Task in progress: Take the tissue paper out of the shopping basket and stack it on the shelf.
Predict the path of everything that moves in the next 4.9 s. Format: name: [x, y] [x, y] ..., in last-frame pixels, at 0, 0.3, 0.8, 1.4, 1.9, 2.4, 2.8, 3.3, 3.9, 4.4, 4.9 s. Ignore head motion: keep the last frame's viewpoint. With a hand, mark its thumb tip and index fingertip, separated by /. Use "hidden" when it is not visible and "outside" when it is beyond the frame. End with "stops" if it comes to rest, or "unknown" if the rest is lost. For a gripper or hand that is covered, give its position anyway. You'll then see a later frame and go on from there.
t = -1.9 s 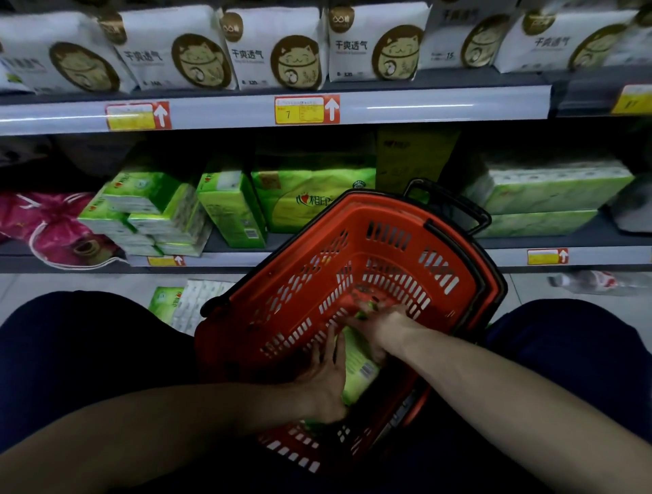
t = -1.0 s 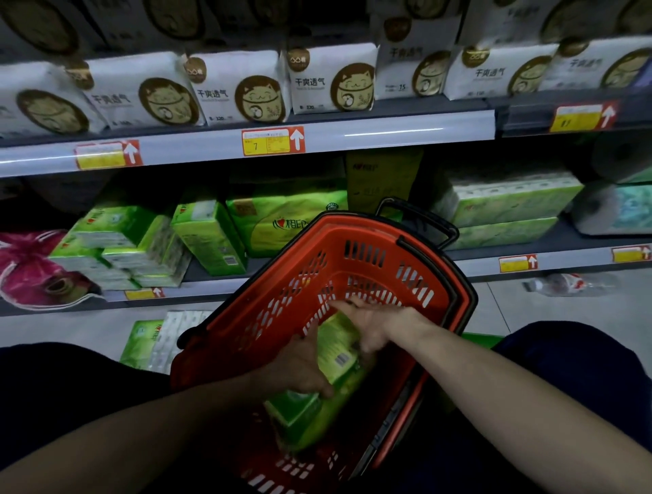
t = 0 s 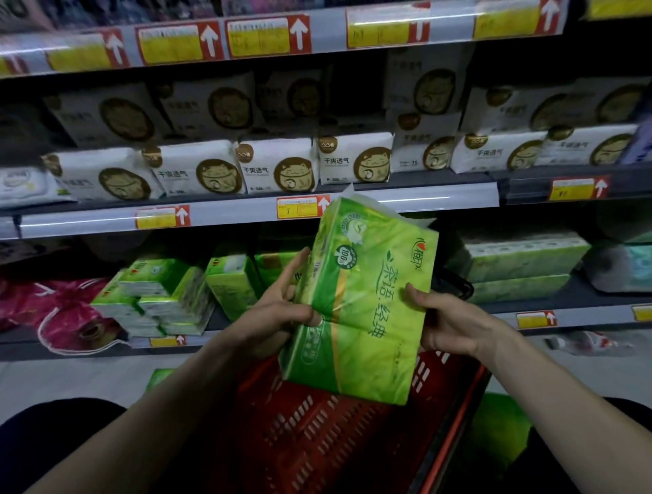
green soft tissue pack: [362, 300] [367, 297] [358, 302] [377, 358] [302, 412] [318, 339] [464, 253] [482, 252] [450, 260] [416, 254] [410, 257]
left hand: [321, 331]/[317, 255] [324, 325]/[322, 257] [336, 287]/[336, 286] [355, 330]/[360, 331] [285, 387]/[296, 397] [293, 328]/[299, 325] [428, 288]/[427, 249] [449, 270]/[438, 221] [422, 299]/[420, 265] [397, 273]/[375, 262] [391, 261]/[370, 253]
right hand: [409, 307]/[380, 299] [393, 299]/[381, 282] [378, 307]/[398, 264] [398, 346]/[405, 311] [321, 384]/[321, 344] [351, 325]/[341, 280] [492, 290]/[480, 243] [479, 282]/[485, 269] [461, 297]/[465, 269] [430, 276]/[434, 245] [419, 266]/[437, 239]

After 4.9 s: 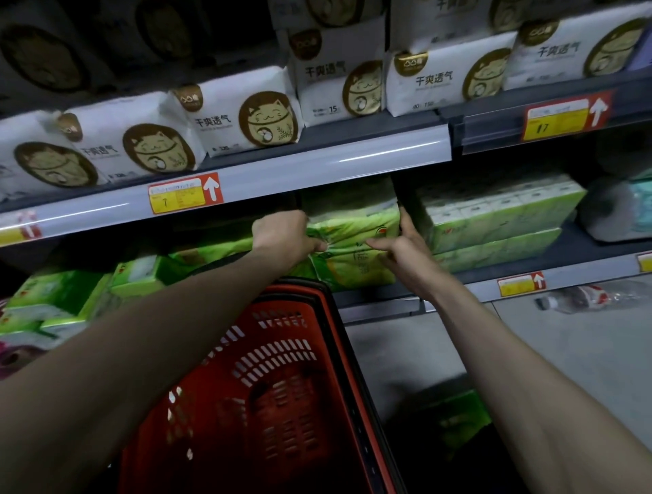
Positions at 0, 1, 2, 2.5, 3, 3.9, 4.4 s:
green soft tissue pack: [354, 236] [374, 226] stops
large green tissue pack with carry handle: [443, 428] [443, 428] [488, 443] [497, 453] [525, 445] hidden [83, 380]
left hand: [331, 244]/[300, 239] [375, 328]/[366, 341] unknown
right hand: [366, 246]/[391, 206] [415, 283]/[407, 274] [468, 402]/[529, 391] [484, 406]/[531, 391] [516, 361]/[562, 365] unknown

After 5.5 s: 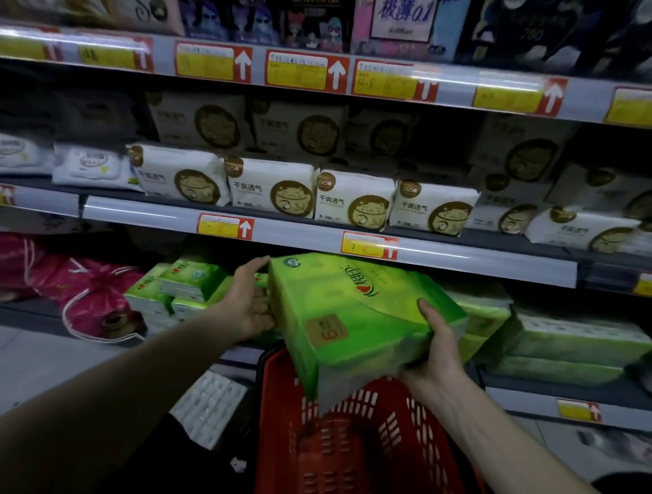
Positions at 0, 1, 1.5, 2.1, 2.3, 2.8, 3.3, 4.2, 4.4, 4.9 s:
large green tissue pack with carry handle: [357, 316] [359, 288] [358, 276] stops
green and white tissue multipack: [209, 407] [209, 407] [209, 407] [209, 407] [209, 407] [209, 407] [201, 407] [178, 449] [154, 418] [133, 308]
left hand: [278, 260]/[288, 289] [291, 262]/[299, 264] [305, 269]/[302, 258] [289, 287]/[298, 282] [286, 302]/[293, 304] [194, 346]/[196, 350] [78, 427]/[85, 436] [114, 482]/outside [70, 465]/[87, 459] outside
right hand: [414, 302]/[397, 305] [411, 281]/[405, 291] [406, 281]/[397, 284] [398, 289]/[376, 297] [369, 297]/[346, 304] [235, 379]/[228, 371] [185, 380]/[210, 370] [168, 397]/[214, 372] [134, 371]/[186, 354] [191, 244]/[201, 269]

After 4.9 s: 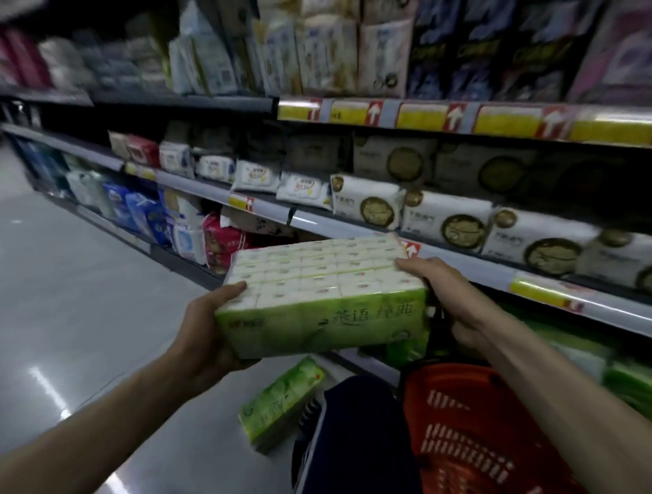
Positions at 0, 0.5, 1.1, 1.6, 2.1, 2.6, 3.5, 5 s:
green and white tissue multipack: [321, 297] outside outside outside outside outside outside outside
left hand: [245, 286]/[262, 292] [522, 331]/[525, 360] outside outside outside outside outside unknown
right hand: [392, 257]/[390, 279] outside outside outside outside outside outside unknown

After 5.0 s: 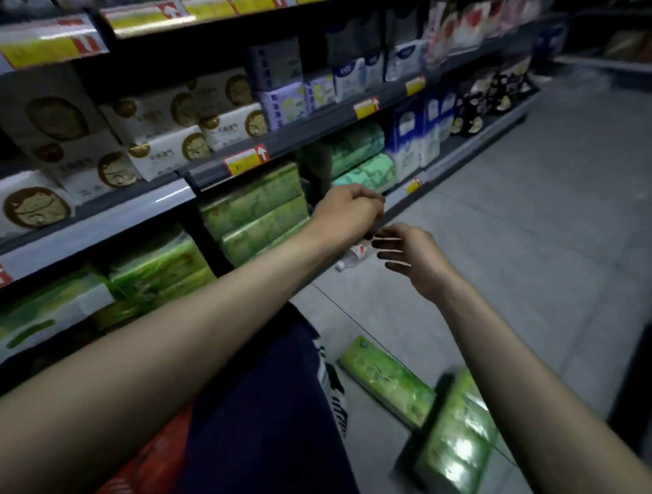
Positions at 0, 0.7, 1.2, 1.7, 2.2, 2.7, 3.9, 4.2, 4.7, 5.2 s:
green and white tissue multipack: [458, 438] [472, 417] [480, 425] [511, 345] [373, 166] [281, 239] [262, 199] [259, 193] stops
left hand: [377, 211]/[389, 207] [451, 433]/[440, 429] [451, 457]/[455, 456] [437, 350]/[444, 376] [317, 169]/[349, 204] [252, 228]/[278, 255] [228, 207]/[235, 226] [227, 201]/[229, 213] [231, 222]/[226, 222] [237, 240]/[226, 225]
right hand: [383, 229]/[372, 238] [447, 403]/[519, 410] [453, 407]/[511, 424] [500, 320]/[550, 353] [376, 150]/[410, 186] [281, 212]/[275, 227] [259, 193]/[272, 206] [257, 188]/[274, 202] [249, 198]/[272, 204] [252, 196]/[263, 200]

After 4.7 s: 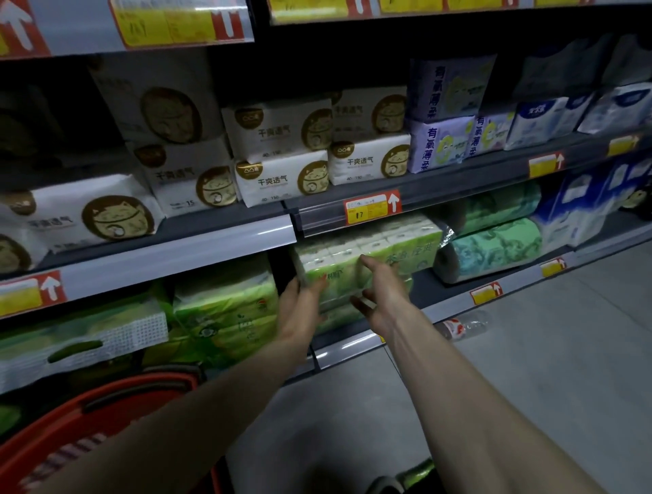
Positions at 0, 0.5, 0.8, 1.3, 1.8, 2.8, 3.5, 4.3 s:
green and white tissue multipack: [416, 475] [416, 475] [416, 475] [416, 475] [416, 475] [416, 475] outside [430, 448]
left hand: [327, 280]/[319, 274] [327, 307]/[318, 279] [335, 290]/[330, 264] [326, 296]/[319, 261] [326, 295]/[316, 263] [573, 324]/[595, 310] outside outside
right hand: [357, 255]/[380, 263] [363, 255]/[371, 257] [356, 258]/[365, 247] [347, 253]/[351, 243] [387, 255]/[377, 251] outside/[617, 354] outside outside

